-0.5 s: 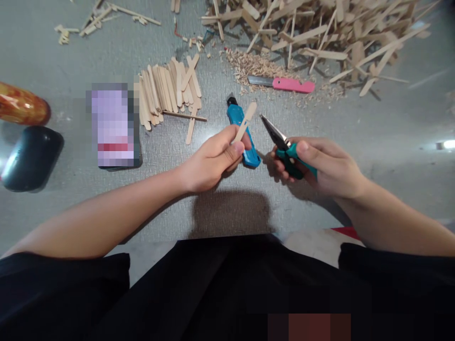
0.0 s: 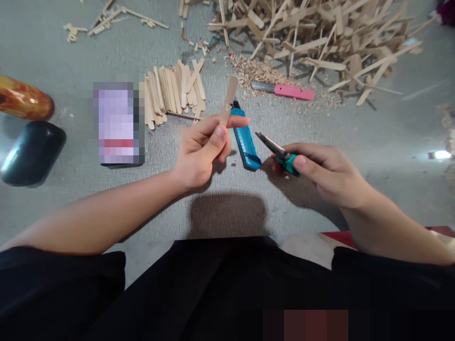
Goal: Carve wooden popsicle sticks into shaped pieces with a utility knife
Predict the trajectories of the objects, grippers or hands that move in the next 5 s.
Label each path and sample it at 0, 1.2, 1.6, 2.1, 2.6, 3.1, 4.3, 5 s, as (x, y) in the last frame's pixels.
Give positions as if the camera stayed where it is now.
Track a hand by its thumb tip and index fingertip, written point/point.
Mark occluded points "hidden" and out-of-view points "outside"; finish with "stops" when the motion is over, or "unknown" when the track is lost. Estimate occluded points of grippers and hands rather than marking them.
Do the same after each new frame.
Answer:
green-handled needle-nose pliers: (284, 156) (281, 168) (282, 170) (281, 170) (283, 171) (283, 171) (280, 167) (280, 172)
popsicle stick with a cut slot: (227, 109) (251, 153) (252, 155) (251, 154) (251, 156) (252, 154) (252, 145) (251, 156)
left hand: (228, 128)/(249, 127) (248, 150)/(241, 163) (251, 154)/(239, 161) (253, 151)/(238, 162) (250, 153)/(236, 163) (253, 150)/(235, 160) (245, 143)/(236, 157) (252, 159)/(237, 166)
right hand: (289, 158)/(274, 165) (284, 172)/(272, 173) (288, 171)/(271, 176) (288, 173)/(270, 173) (285, 174)/(273, 176) (288, 174)/(273, 176) (285, 172)/(269, 170) (285, 177)/(270, 177)

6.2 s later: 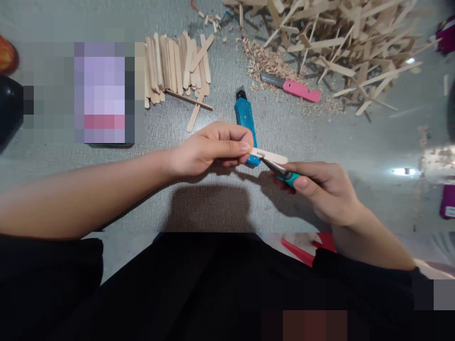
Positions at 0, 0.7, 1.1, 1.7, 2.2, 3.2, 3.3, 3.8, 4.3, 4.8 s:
green-handled needle-nose pliers: (285, 174) (283, 176) (282, 178) (287, 169) (293, 161) (281, 148) (281, 148) (281, 150) (288, 148) (282, 151)
popsicle stick with a cut slot: (260, 154) (262, 142) (257, 153) (256, 149) (255, 145) (245, 135) (246, 134) stops
left hand: (267, 149)/(240, 163) (271, 160)/(236, 184) (260, 141)/(223, 161) (254, 145)/(220, 158) (248, 138)/(213, 152) (239, 133)/(219, 157) (239, 134)/(220, 157) (245, 133)/(220, 157) (243, 133)/(218, 156) (244, 137)/(222, 158)
right hand: (287, 180)/(271, 177) (296, 170)/(273, 190) (290, 173)/(276, 195) (288, 173)/(279, 180) (290, 171)/(287, 167) (271, 161)/(275, 137) (268, 163)/(274, 138) (266, 165)/(276, 141) (274, 161)/(285, 134) (266, 165)/(276, 140)

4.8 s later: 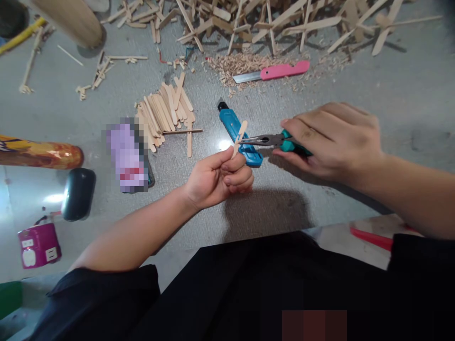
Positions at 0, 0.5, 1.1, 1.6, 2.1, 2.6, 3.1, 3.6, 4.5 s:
green-handled needle-nose pliers: (282, 141) (296, 116) (289, 132) (284, 134) (284, 139) (280, 139) (283, 138) (289, 136) (283, 146)
popsicle stick with a cut slot: (238, 140) (235, 140) (238, 137) (239, 139) (239, 138) (236, 136) (238, 138) (246, 150) (240, 144)
left hand: (235, 144)/(221, 171) (229, 145)/(217, 171) (230, 141)/(221, 171) (237, 136)/(225, 174) (237, 137)/(226, 174) (231, 136)/(222, 170) (235, 138)/(223, 173) (244, 158)/(233, 189) (240, 158)/(233, 185)
right hand: (271, 161)/(272, 132) (287, 135)/(295, 101) (281, 147)/(280, 120) (273, 152)/(284, 122) (275, 155)/(277, 138) (275, 150)/(275, 131) (274, 152)/(281, 131) (278, 155)/(286, 125) (281, 158)/(273, 149)

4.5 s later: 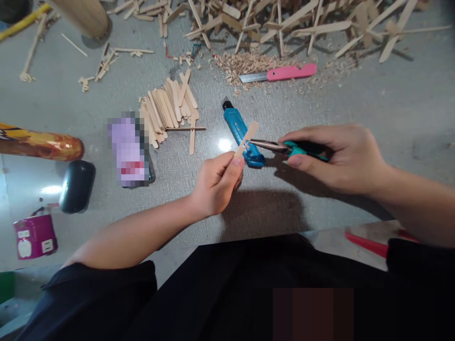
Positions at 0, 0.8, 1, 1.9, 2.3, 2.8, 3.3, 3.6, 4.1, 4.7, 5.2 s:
green-handled needle-nose pliers: (287, 148) (295, 118) (297, 107) (296, 120) stops
popsicle stick with a cut slot: (244, 144) (234, 142) (227, 132) (190, 96) (213, 126) (219, 134) (209, 132) (243, 158) (246, 161) stops
notched popsicle stick, darker wood: (186, 129) (186, 129) (186, 129) (216, 144) (232, 152) (240, 163) (240, 150) (250, 142) (254, 139) stops
notched popsicle stick, pale wood: (193, 134) (193, 134) (193, 134) hidden hidden hidden (267, 130) (272, 130) (276, 123) (273, 140) (269, 145)
left hand: (243, 157)/(234, 184) (241, 164)/(229, 180) (244, 161)/(227, 167) (207, 140)/(199, 135) (242, 161)/(215, 155) (250, 174)/(217, 164) (210, 148)/(217, 155) (243, 177)/(245, 177) (242, 177)/(243, 180) (243, 177)/(239, 177) (243, 176)/(240, 180)
right hand: (284, 160)/(276, 151) (285, 138)/(288, 116) (288, 124)/(293, 102) (280, 136)/(276, 113) (245, 163)/(235, 153) (244, 166)/(246, 159) (285, 169)/(289, 147) (285, 182)/(296, 166) (280, 176)/(295, 176) (280, 185)/(288, 181) (275, 186)/(282, 179)

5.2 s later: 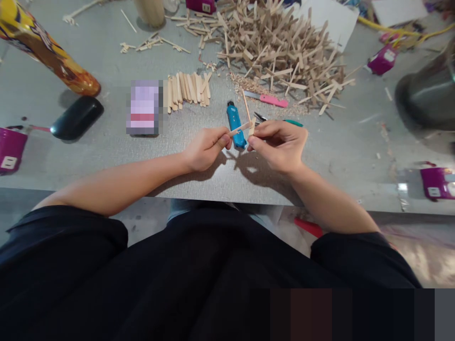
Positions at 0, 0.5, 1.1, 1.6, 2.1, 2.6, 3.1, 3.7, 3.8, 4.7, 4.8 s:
popsicle stick with a cut slot: (237, 131) (240, 133) (237, 141) (237, 136) (238, 140) (239, 143) (237, 136) (233, 139) (234, 139) (240, 154) (239, 153)
notched popsicle stick, darker wood: (247, 109) (236, 122) (228, 131) (231, 131) (233, 136) (234, 140) (235, 137) (235, 136) (235, 136) (236, 152) (236, 151)
notched popsicle stick, pale wood: (252, 132) (246, 136) (241, 142) (238, 141) (237, 144) (237, 147) (235, 136) (237, 131) (238, 131) (240, 157) (238, 156)
left hand: (233, 136)/(227, 150) (233, 140)/(232, 150) (237, 144)/(235, 153) (235, 138)/(231, 150) (240, 144)/(230, 159) (244, 148)/(231, 165) (241, 142)/(231, 158) (238, 139)/(230, 153) (239, 141)/(228, 152) (249, 167)/(223, 179) (249, 170)/(223, 179)
right hand: (250, 142)/(255, 141) (244, 150)/(249, 151) (239, 158)/(243, 158) (243, 147)/(243, 129) (239, 147)/(238, 151) (239, 148)/(243, 155) (242, 145)/(244, 150) (241, 140)/(244, 146) (239, 141)/(244, 146) (237, 164)/(245, 165) (237, 162)/(246, 165)

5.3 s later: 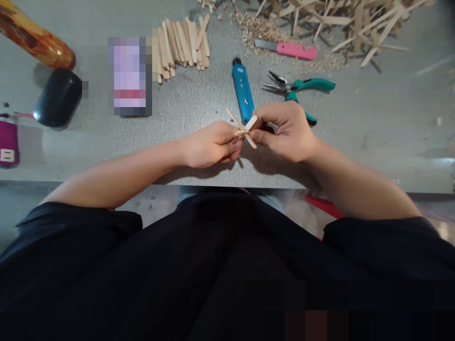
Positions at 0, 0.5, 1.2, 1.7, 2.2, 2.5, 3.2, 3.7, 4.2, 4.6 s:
popsicle stick with a cut slot: (246, 130) (247, 131) (252, 131) (250, 123) (244, 116) (241, 113) (241, 114) (241, 109) (216, 81) (226, 90)
notched popsicle stick, darker wood: (242, 128) (242, 129) (245, 121) (240, 114) (242, 102) (235, 110) (230, 104) (239, 91) (244, 118) (237, 136)
notched popsicle stick, pale wood: (243, 133) (244, 137) (250, 137) (259, 139) (242, 137) (252, 127) (274, 115) (270, 103) (252, 127) (244, 138)
left hand: (252, 149)/(228, 162) (240, 150)/(231, 159) (246, 137)/(234, 151) (250, 127)/(230, 149) (248, 119)/(230, 143) (250, 119)/(223, 139) (244, 114)/(231, 136) (243, 111)/(228, 133) (218, 82)/(215, 109) (229, 94)/(216, 112)
right hand: (238, 142)/(254, 143) (239, 140)/(255, 139) (255, 129)/(249, 135) (262, 131)/(260, 135) (256, 130)/(245, 131) (264, 119)/(252, 126) (242, 121)/(251, 132) (247, 116)/(250, 133) (253, 125)/(266, 130) (245, 141)/(254, 133)

